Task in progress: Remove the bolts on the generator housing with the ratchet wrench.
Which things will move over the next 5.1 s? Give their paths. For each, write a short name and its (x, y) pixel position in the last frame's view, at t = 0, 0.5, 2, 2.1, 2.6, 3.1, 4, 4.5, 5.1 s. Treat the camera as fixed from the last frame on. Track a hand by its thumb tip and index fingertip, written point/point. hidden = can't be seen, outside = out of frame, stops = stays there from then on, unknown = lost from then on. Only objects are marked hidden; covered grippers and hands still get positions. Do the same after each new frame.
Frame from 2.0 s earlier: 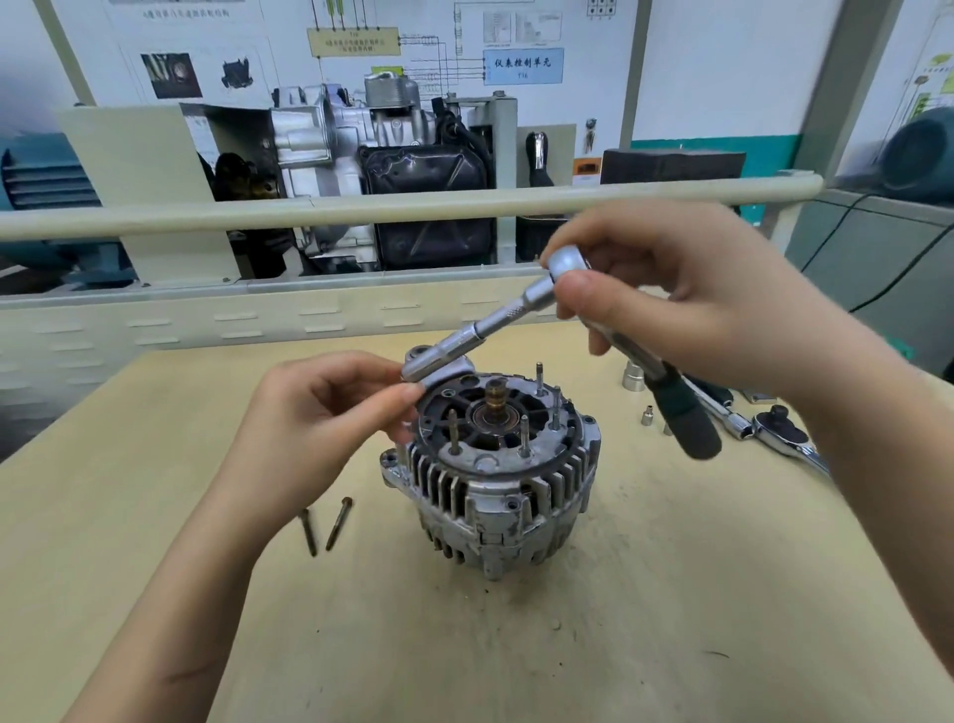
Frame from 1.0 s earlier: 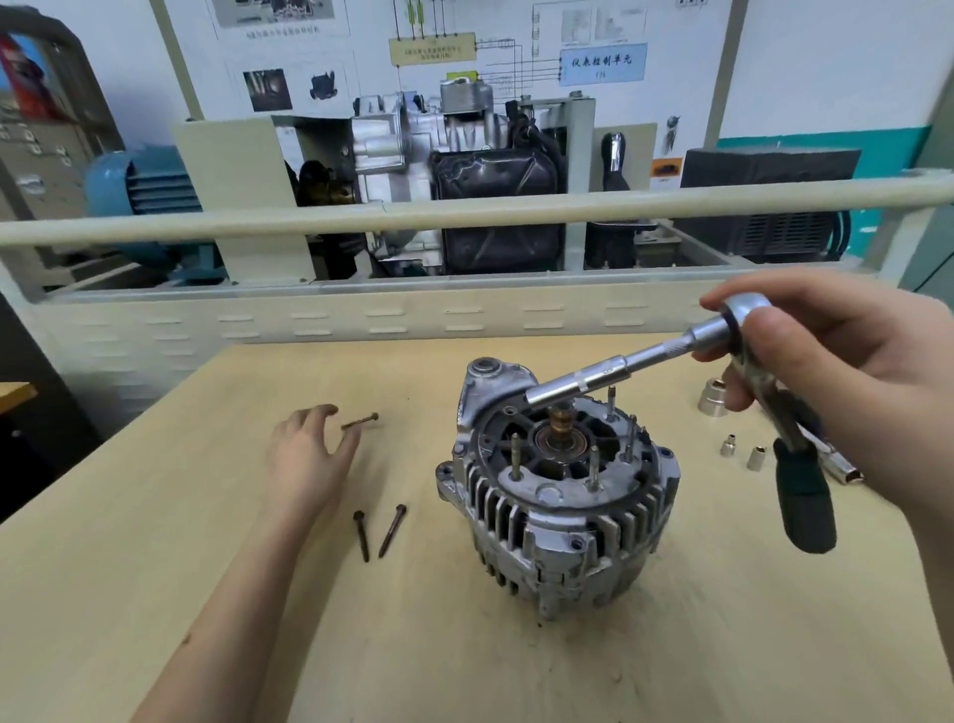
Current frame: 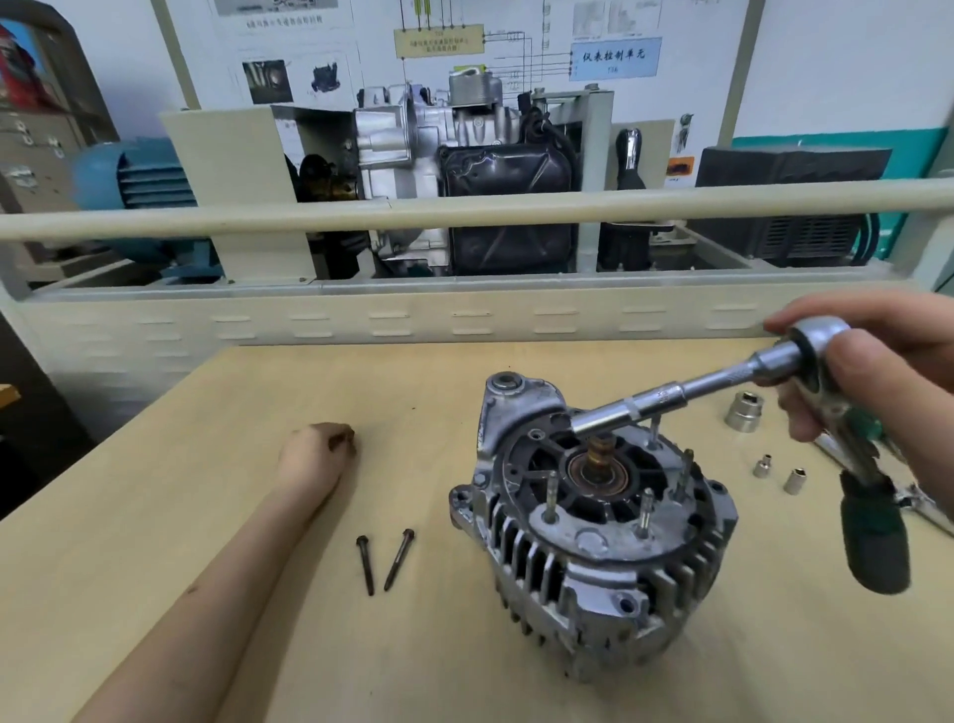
ratchet wrench with green-black handle and extension socket: (814, 358) (831, 391) (915, 375) outside outside outside outside (739, 444) (544, 426)
silver generator (alternator): (596, 534) (596, 534) (596, 534) (596, 534) (609, 542) (635, 568) (615, 547) (613, 583) (604, 574)
long dark bolt: (343, 438) (355, 474) (389, 565) (386, 578) stops
left hand: (336, 442)/(346, 436) (338, 465)/(346, 456) (382, 529)/(376, 551) (380, 518)/(375, 538) (513, 377)/(534, 376) (328, 463)/(377, 462) (503, 417)/(509, 372) (469, 453)/(453, 423) (469, 463)/(449, 426)
right hand: (879, 317)/(762, 308) (838, 373)/(780, 354) (923, 338)/(857, 334) outside/(883, 306) outside outside/(945, 258) outside/(923, 294) (711, 424)/(679, 409) (514, 423)/(460, 401)

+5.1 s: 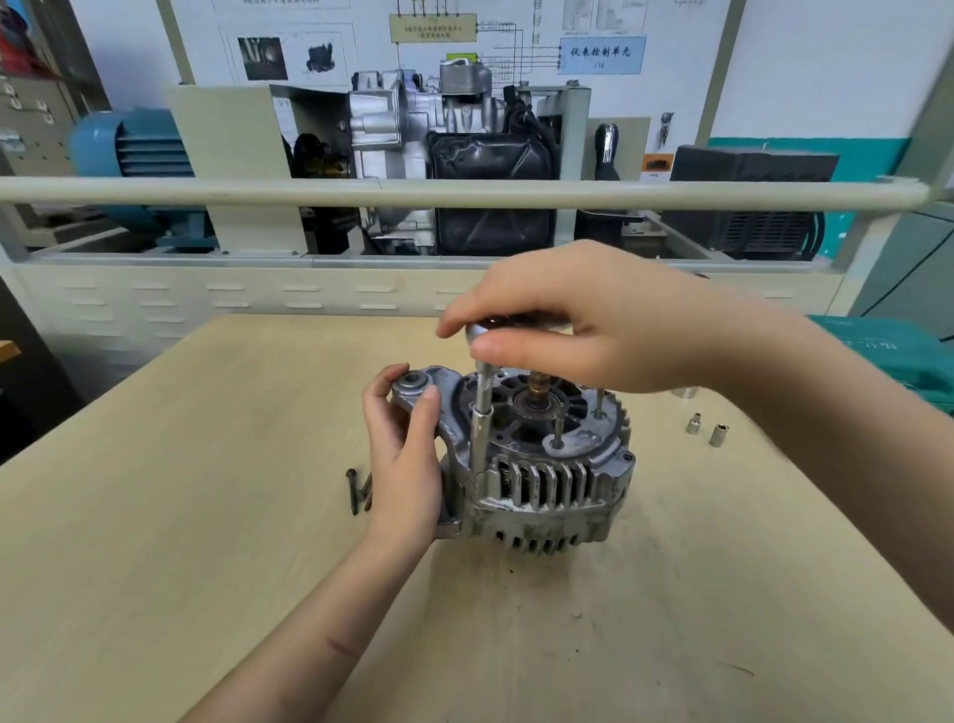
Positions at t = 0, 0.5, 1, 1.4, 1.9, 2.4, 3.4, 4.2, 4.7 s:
ratchet wrench with green-black handle and extension socket: (481, 340) (490, 333) (504, 335) (511, 329) (500, 327) (520, 331) (476, 322) (481, 335) (473, 335)
left hand: (435, 388)/(420, 361) (438, 405)/(410, 375) (536, 434)/(539, 439) (538, 433)/(530, 452) (536, 430)/(553, 421) (449, 356)/(535, 418) (470, 424)/(496, 393) (497, 445)/(500, 441) (498, 452)/(481, 439)
right hand: (458, 332)/(423, 323) (470, 342)/(434, 335) (495, 346)/(442, 321) (499, 348)/(477, 333) (479, 347)/(486, 352) (467, 341)/(510, 335) (444, 351)/(459, 321) (468, 391)/(454, 343) (458, 366)/(444, 346)

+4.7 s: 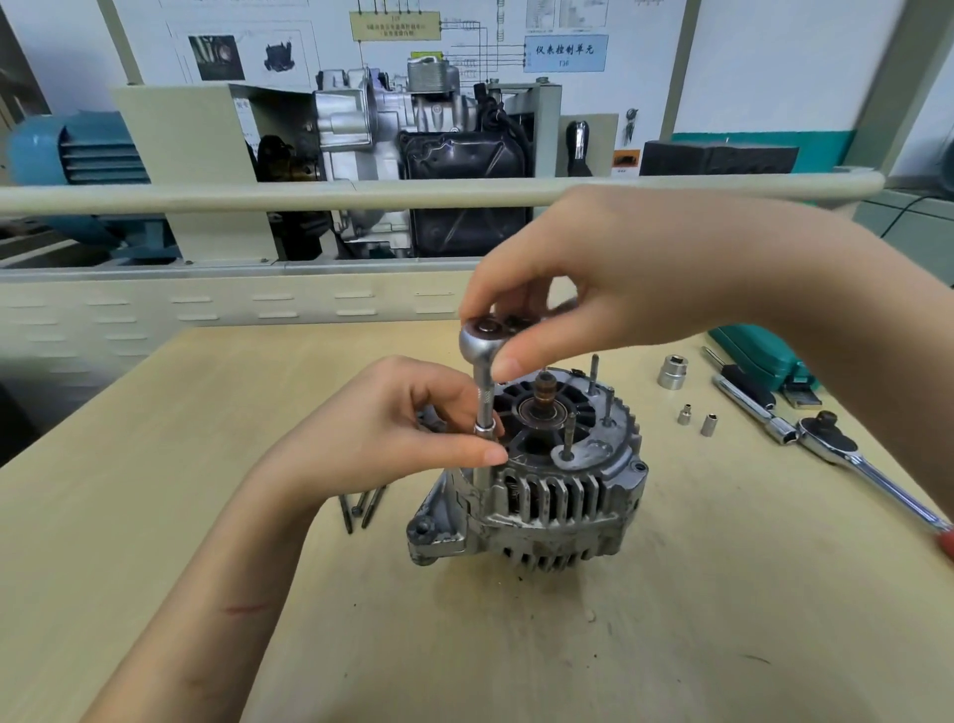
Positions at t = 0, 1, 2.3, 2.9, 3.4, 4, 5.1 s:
left hand: (513, 462)/(493, 449) (506, 447)/(521, 440) (519, 455)/(504, 436) (514, 452)/(502, 445) (509, 451)/(517, 450) (515, 451)/(491, 445) (508, 450)/(514, 458)
right hand: (478, 376)/(453, 354) (482, 350)/(444, 344) (478, 364)/(455, 344) (468, 366)/(452, 353) (467, 365)/(467, 357) (456, 363)/(465, 359) (463, 353)/(454, 339)

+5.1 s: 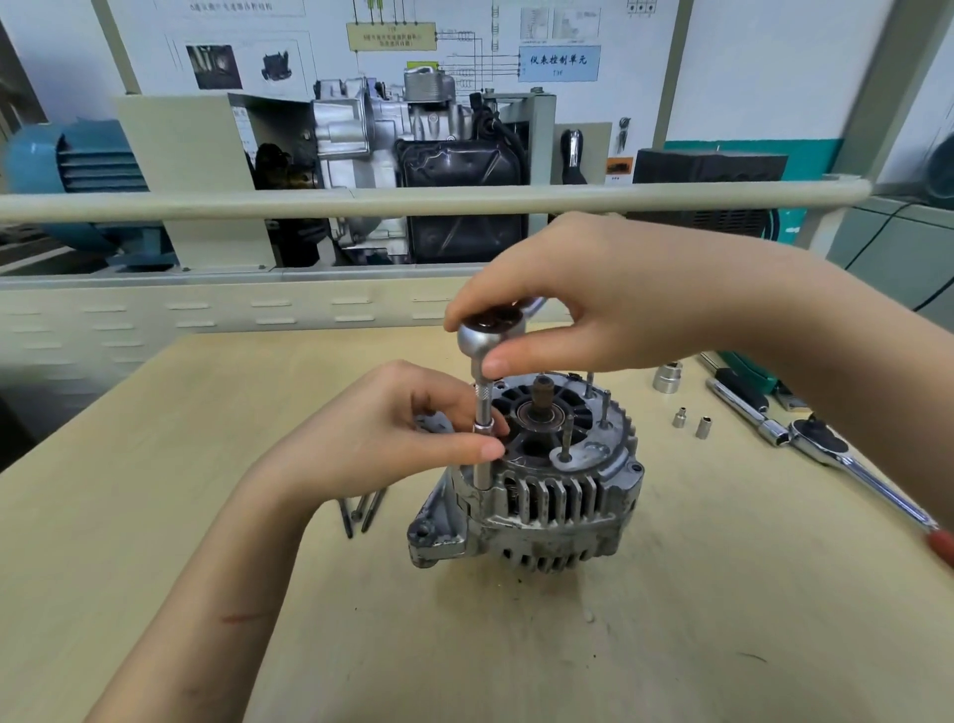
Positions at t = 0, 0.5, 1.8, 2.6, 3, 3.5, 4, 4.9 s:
ratchet wrench with green-black handle and extension socket: (484, 335) (488, 334) (482, 340) (501, 340) (489, 344) (501, 350) (506, 332) (508, 334)
left hand: (508, 452)/(514, 460) (529, 453)/(522, 451) (512, 450)/(474, 448) (516, 460)/(489, 466) (515, 459)/(527, 460) (536, 462)/(511, 453) (522, 458)/(495, 453) (510, 448)/(525, 429)
right hand: (463, 357)/(455, 343) (460, 359)/(457, 347) (465, 386)/(464, 352) (490, 363)/(462, 345) (482, 370)/(469, 357) (490, 389)/(485, 362) (490, 368)/(515, 355) (495, 363)/(471, 352)

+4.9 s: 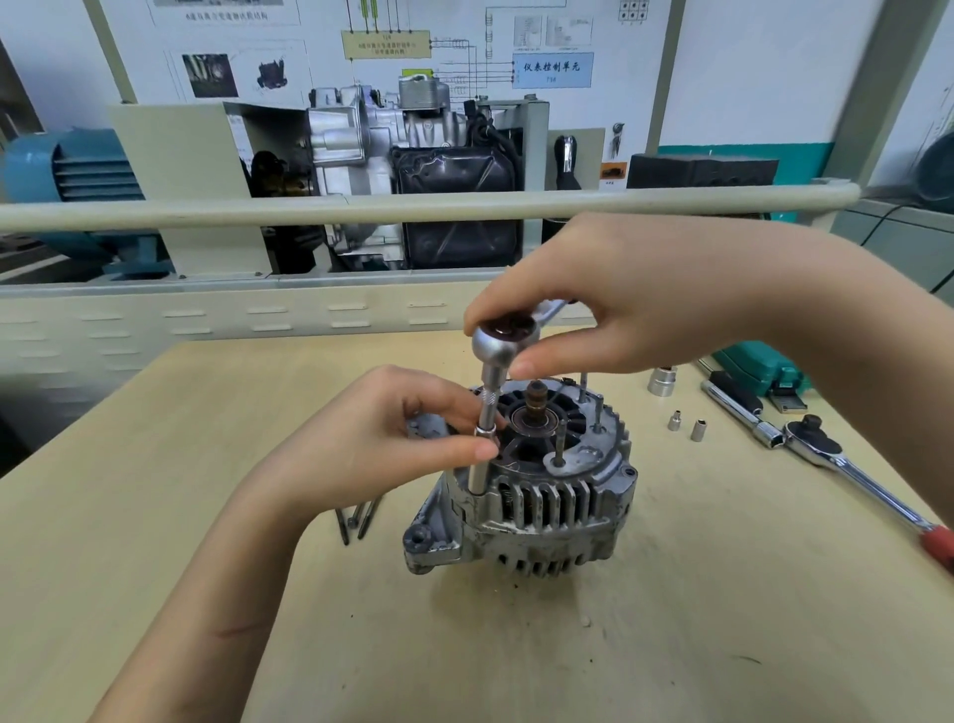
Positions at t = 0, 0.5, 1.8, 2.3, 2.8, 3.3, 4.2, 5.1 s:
ratchet wrench with green-black handle and extension socket: (499, 341) (482, 345) stops
left hand: (502, 454)/(518, 435) (516, 463)/(513, 459) (510, 455)/(510, 455) (518, 454)/(488, 445) (515, 453)/(461, 444) (497, 454)/(480, 440) (518, 456)/(467, 455) (505, 456)/(490, 461)
right hand: (486, 370)/(464, 359) (470, 374)/(472, 361) (447, 367)/(460, 359) (447, 382)/(465, 365) (446, 383)/(460, 366) (446, 372)/(432, 351) (433, 386)/(445, 360) (438, 384)/(406, 356)

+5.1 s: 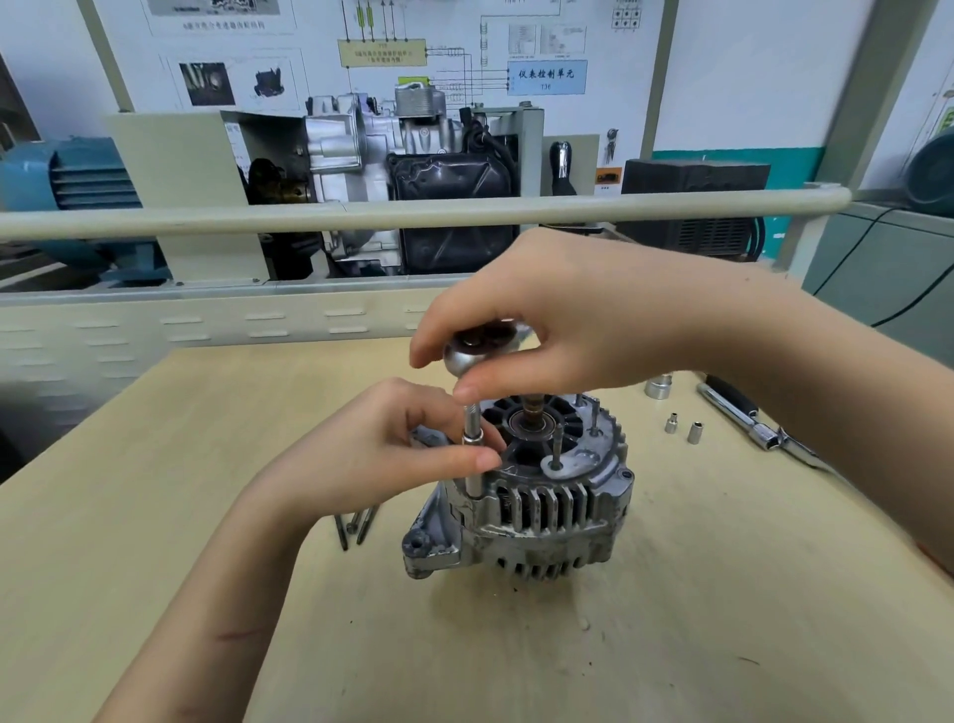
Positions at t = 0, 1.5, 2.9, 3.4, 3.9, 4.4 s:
left hand: (503, 460)/(488, 464) (494, 461)/(497, 459) (507, 458)/(496, 447) (512, 464)/(500, 463) (510, 464)/(479, 461) (496, 458)/(461, 468)
right hand: (437, 389)/(405, 361) (476, 367)/(408, 342) (458, 371)/(441, 354) (449, 376)/(457, 358) (447, 389)/(466, 369) (443, 387)/(471, 365)

